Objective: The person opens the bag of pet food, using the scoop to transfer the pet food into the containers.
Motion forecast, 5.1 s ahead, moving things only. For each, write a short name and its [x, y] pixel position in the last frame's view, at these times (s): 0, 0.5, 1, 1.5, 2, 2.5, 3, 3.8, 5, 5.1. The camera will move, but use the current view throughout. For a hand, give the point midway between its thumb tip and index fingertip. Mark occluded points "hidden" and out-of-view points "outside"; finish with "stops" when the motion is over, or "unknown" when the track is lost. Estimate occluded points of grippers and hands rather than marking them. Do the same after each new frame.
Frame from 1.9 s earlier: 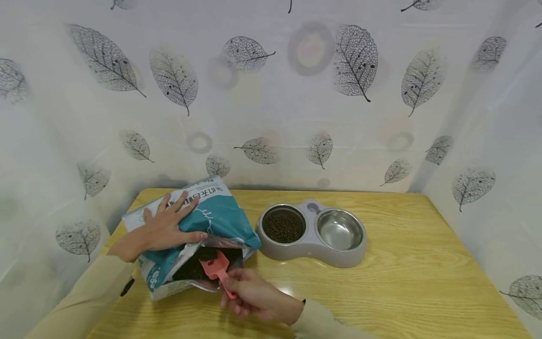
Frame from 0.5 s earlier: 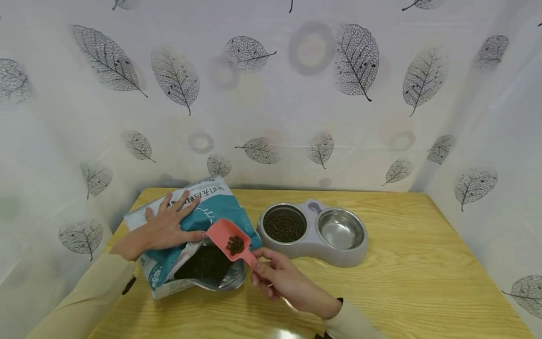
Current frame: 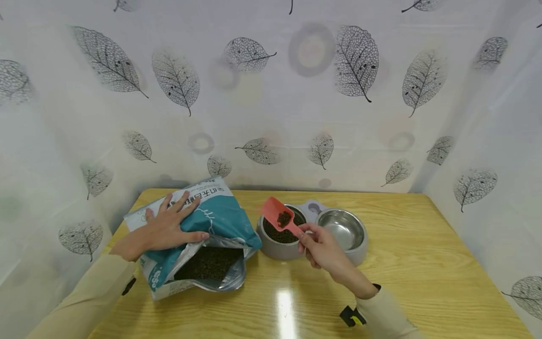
pink plastic scoop: [281, 218] [298, 218] [297, 218] [295, 211] [251, 263] [229, 280] [222, 270] [228, 270] [287, 218] [292, 217]
right hand: [295, 234] [310, 231] [313, 232] [304, 234] [268, 280] [231, 292] [219, 280] [235, 289] [296, 233] [301, 230]

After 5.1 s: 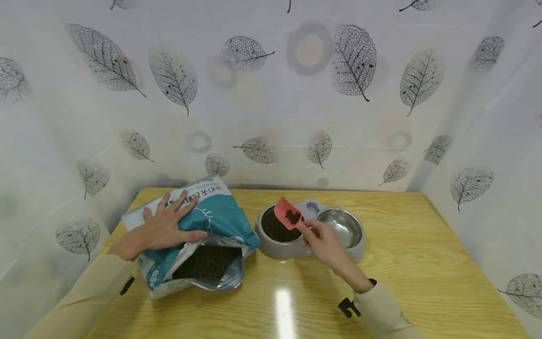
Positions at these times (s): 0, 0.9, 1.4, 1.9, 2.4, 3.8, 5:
pink plastic scoop: [290, 216] [293, 217] [285, 215] [248, 266] [228, 277] [216, 269] [234, 252]
right hand: [299, 229] [302, 229] [295, 231] [261, 280] [229, 289] [221, 284] [248, 274]

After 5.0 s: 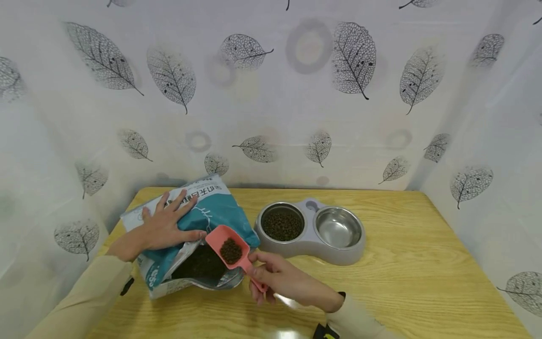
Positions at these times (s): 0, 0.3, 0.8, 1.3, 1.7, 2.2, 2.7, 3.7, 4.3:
pink plastic scoop: [233, 251] [269, 234] [338, 222] [347, 224] [347, 215] [273, 250] [239, 268] [226, 261] [231, 263]
right hand: [247, 273] [284, 250] [348, 232] [360, 237] [356, 228] [293, 264] [247, 281] [230, 274] [243, 279]

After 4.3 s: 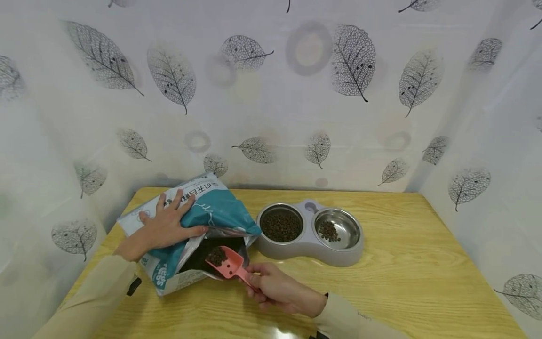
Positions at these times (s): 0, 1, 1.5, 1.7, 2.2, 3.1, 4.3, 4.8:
pink plastic scoop: [229, 264] [267, 229] [337, 223] [348, 223] [349, 221] [260, 251] [226, 260] [223, 261]
right hand: [241, 280] [283, 244] [350, 237] [362, 237] [367, 240] [280, 266] [229, 274] [233, 278]

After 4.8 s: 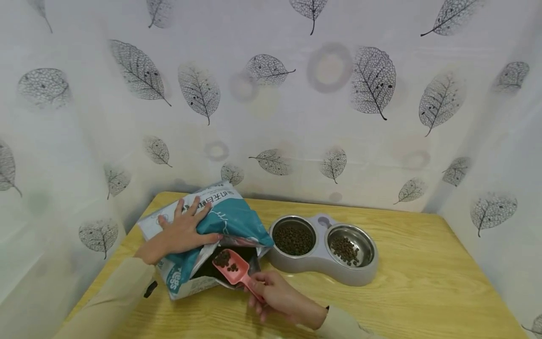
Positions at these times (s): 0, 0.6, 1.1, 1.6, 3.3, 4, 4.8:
pink plastic scoop: [235, 269] [239, 263] [286, 241] [342, 238] [361, 244] [288, 261] [243, 277]
right hand: [244, 287] [251, 285] [296, 264] [352, 256] [373, 259] [306, 281] [247, 291]

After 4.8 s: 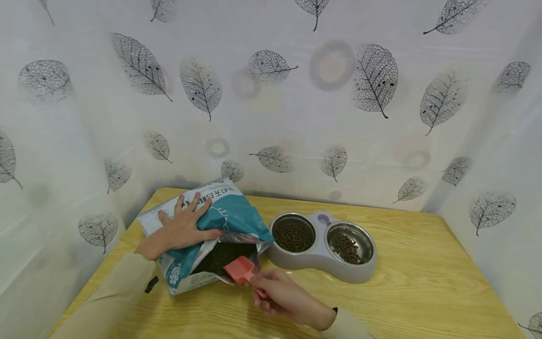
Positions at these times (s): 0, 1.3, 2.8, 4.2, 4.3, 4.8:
pink plastic scoop: [243, 272] [233, 263] [285, 237] [361, 245] [363, 244] [363, 237]
right hand: [246, 287] [238, 282] [299, 258] [372, 262] [375, 262] [374, 254]

